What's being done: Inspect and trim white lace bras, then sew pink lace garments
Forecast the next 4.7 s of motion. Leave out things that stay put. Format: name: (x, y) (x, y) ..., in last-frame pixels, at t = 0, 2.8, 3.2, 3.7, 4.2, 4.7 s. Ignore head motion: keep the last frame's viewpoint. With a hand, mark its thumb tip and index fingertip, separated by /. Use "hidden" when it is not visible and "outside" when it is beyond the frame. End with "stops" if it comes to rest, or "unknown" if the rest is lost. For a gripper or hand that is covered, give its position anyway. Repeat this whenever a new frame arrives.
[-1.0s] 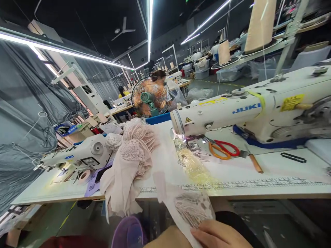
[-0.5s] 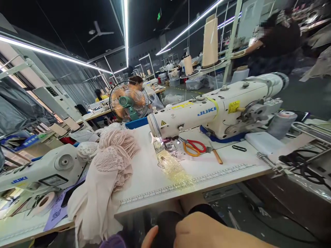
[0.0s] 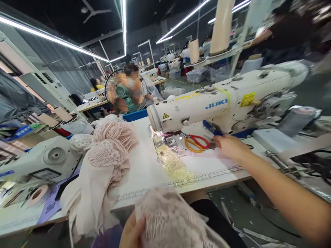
pale pink lace bra piece: hidden (217, 243) outside (202, 223) (200, 225) (196, 235)
right hand: (218, 146)/(217, 143) (219, 231)/(218, 234) (209, 238)/outside (206, 236)/outside (202, 240)/outside (201, 243)/outside

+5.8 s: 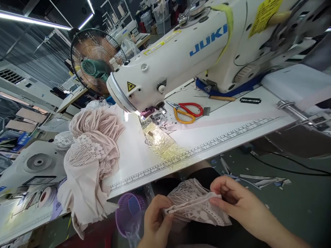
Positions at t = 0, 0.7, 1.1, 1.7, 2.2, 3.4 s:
pale pink lace bra piece: (197, 205) (194, 217) (187, 230) outside (136, 170) (150, 172)
left hand: (169, 213)/(170, 210) (172, 224)/(171, 217) (161, 240)/(160, 232) (106, 233)/(109, 230) (148, 197)/(150, 191) (174, 194)/(175, 184)

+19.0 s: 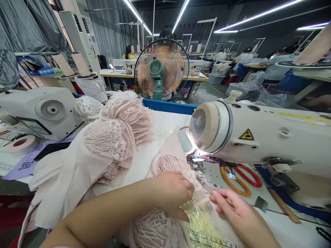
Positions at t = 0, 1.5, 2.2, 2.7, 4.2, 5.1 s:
pale pink lace bra piece: (167, 201) (167, 195) (167, 183) (167, 174) (171, 177) (172, 177)
left hand: (189, 225)/(185, 200) (181, 182)/(187, 181) (180, 169)/(185, 169) (177, 159)/(180, 159) (185, 178)/(183, 178) (181, 179)/(188, 167)
right hand: (216, 194)/(215, 201) (193, 188)/(190, 182) (192, 186)/(191, 176) (192, 186)/(190, 176) (197, 193)/(187, 182) (202, 188)/(191, 177)

